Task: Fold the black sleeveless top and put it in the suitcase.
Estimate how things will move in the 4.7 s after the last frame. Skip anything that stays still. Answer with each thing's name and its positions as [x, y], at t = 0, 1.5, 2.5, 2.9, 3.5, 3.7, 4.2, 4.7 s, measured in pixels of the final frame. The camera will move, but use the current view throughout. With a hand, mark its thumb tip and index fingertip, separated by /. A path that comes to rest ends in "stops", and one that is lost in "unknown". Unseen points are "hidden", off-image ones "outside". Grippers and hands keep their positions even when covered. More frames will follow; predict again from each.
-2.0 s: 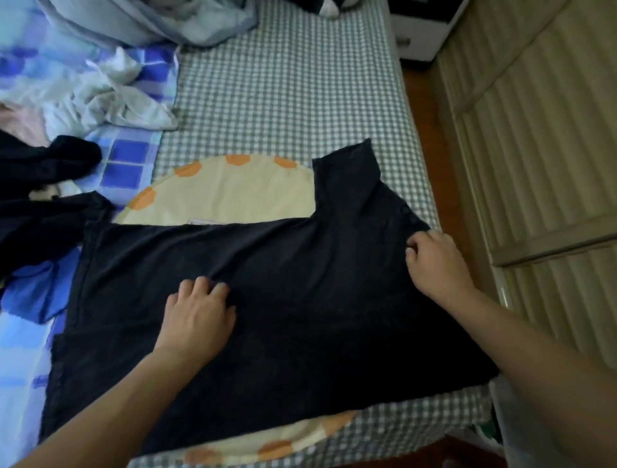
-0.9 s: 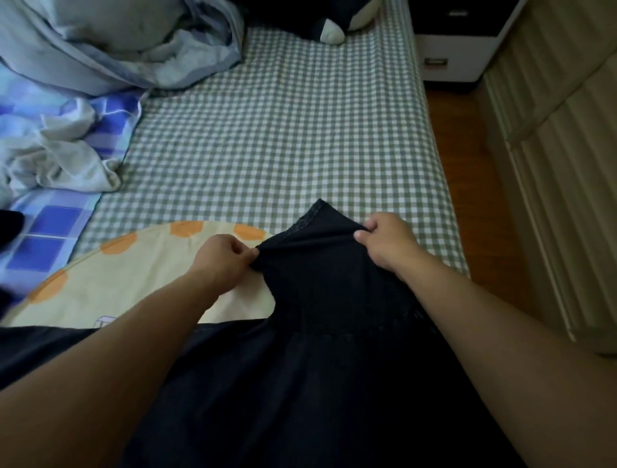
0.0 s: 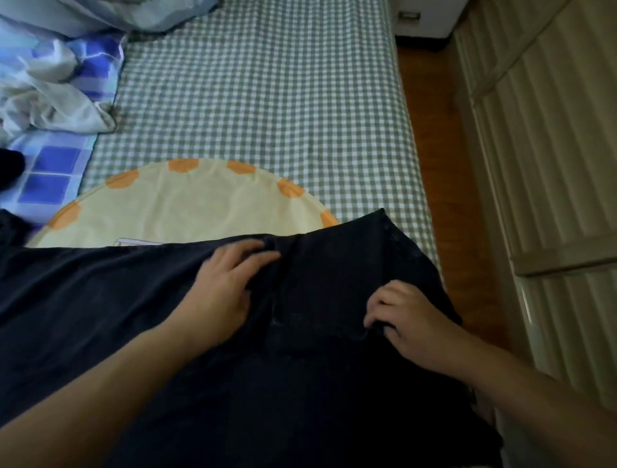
plain black top: [251, 362] [159, 456] [222, 429] [224, 416] [230, 422] [234, 423] [230, 447] [270, 434]
left hand: [243, 299]/[274, 258] outside outside outside outside outside outside/[23, 407] [94, 466]/[95, 412]
right hand: [391, 325]/[366, 329] [412, 369]/[397, 359] [339, 462]/[331, 423] [319, 373]/[335, 334] [253, 400]/[278, 349] [146, 446]/[167, 385] [158, 435]/[183, 381] [151, 427]/[158, 376]

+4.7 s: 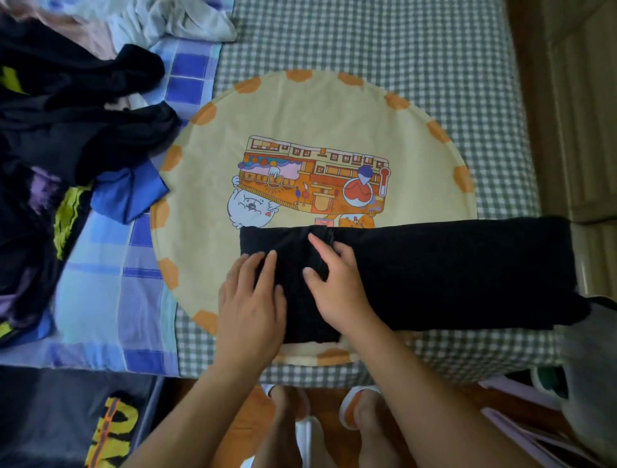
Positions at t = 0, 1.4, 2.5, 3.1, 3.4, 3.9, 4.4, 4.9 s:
plain black top: [405, 278] [384, 283] [403, 285] [386, 282] [401, 282] [363, 281] [353, 280] [351, 281]
left hand: [276, 284]/[267, 253] [494, 303]/[491, 260] [528, 315]/[532, 278] [506, 287]/[500, 251] [472, 276]/[465, 241] [306, 299]/[297, 269] [319, 304]/[306, 268] [270, 295]/[257, 271]
right hand: [308, 268]/[309, 234] [555, 247]/[596, 217] [585, 258]/[558, 277] [553, 286]/[543, 283] [599, 279]/[587, 283] [389, 278]/[391, 260] [378, 273]/[381, 228] [348, 281]/[353, 243]

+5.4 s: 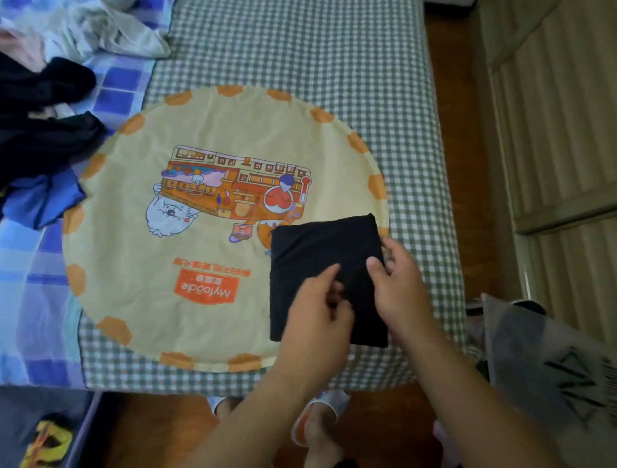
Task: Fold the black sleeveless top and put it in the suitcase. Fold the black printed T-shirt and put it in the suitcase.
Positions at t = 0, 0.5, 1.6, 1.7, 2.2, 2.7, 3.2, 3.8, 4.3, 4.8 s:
plain black top: [326, 270] [332, 280] [234, 301] [227, 301] [227, 298] [107, 402] outside outside outside outside
left hand: [344, 298]/[341, 259] [326, 254]/[303, 221] [151, 255]/[154, 271] [153, 253]/[147, 257] [208, 309]/[171, 287] [74, 425]/[38, 386] outside outside outside outside
right hand: [370, 255]/[372, 232] [339, 271]/[346, 238] [273, 222]/[272, 237] [264, 218]/[271, 222] [249, 294]/[265, 257] [132, 375]/[124, 319] outside [63, 456]/[24, 455] [79, 448]/[78, 428] outside

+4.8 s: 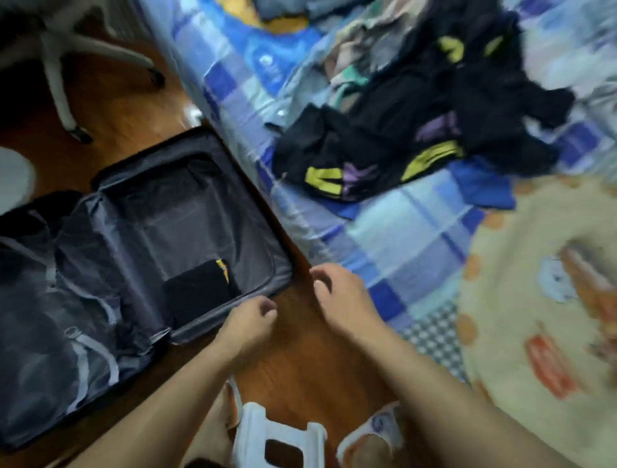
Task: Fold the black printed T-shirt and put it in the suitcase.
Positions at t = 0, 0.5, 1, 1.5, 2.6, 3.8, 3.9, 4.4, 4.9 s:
black T-shirt with yellow and purple print: [419, 121] [419, 121] [399, 154] [462, 108] hidden outside outside outside outside
left hand: [272, 309]/[276, 307] [388, 169]/[382, 169] [353, 122]/[352, 119] unknown
right hand: [318, 282]/[311, 272] [615, 235]/[600, 229] [524, 205]/[501, 201] outside unknown

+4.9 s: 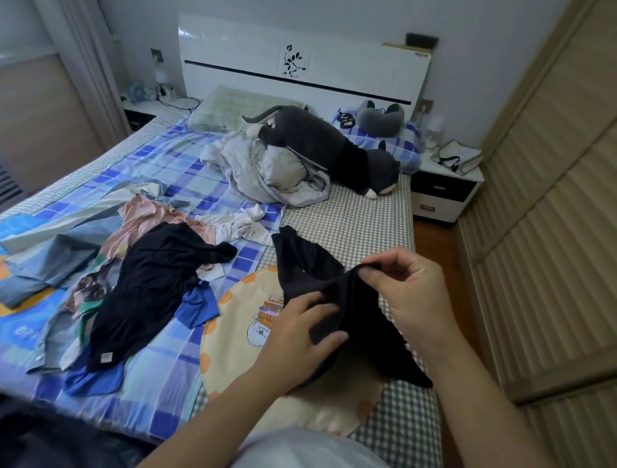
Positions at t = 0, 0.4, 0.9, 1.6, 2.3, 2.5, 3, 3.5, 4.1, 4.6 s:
black T-shirt with yellow and purple print: [342, 309] [339, 301] [326, 310] [319, 319] [270, 379] [270, 398] [257, 389] [327, 158] [279, 261] [283, 304]
left hand: [346, 334]/[337, 304] [310, 315]/[318, 306] [333, 291]/[342, 279] [180, 336]/[193, 326] outside/[115, 457] [107, 458]/[104, 461] [107, 401]/[116, 402] [185, 21]/outside [148, 255]/[159, 253] [146, 346]/[144, 346]
right hand: [360, 271]/[362, 264] [360, 250]/[365, 243] [335, 300]/[318, 284] [395, 296]/[376, 289] outside outside outside [600, 126]/[589, 112] [397, 356]/[399, 356] [355, 438]/[361, 441]

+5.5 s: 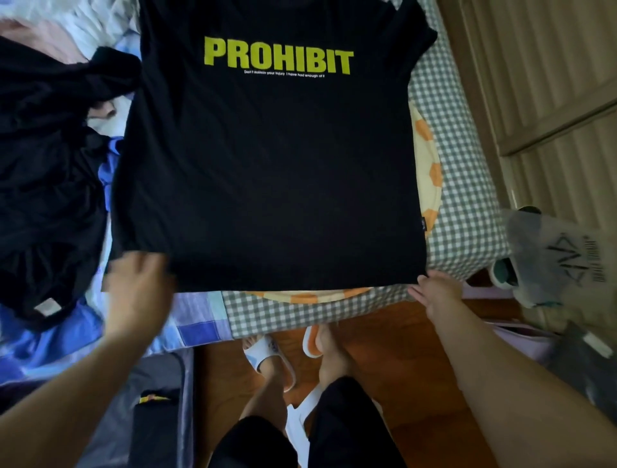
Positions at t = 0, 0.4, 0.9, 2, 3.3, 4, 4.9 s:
black T-shirt with yellow and purple print: [275, 140] [277, 141] [289, 143] [322, 99] [248, 150] [226, 128] [230, 143]
left hand: [156, 276]/[149, 266] [218, 300]/[230, 297] [291, 217]/[287, 211] [373, 31]/[363, 22] [249, 36]/outside [249, 145]/[253, 132] [332, 221]/[323, 226]
right hand: [419, 282]/[424, 274] [428, 284]/[429, 281] [458, 161]/[456, 167] [441, 48]/[443, 25] [281, 238]/[287, 238] [317, 220]/[313, 229] [315, 30]/[317, 30]

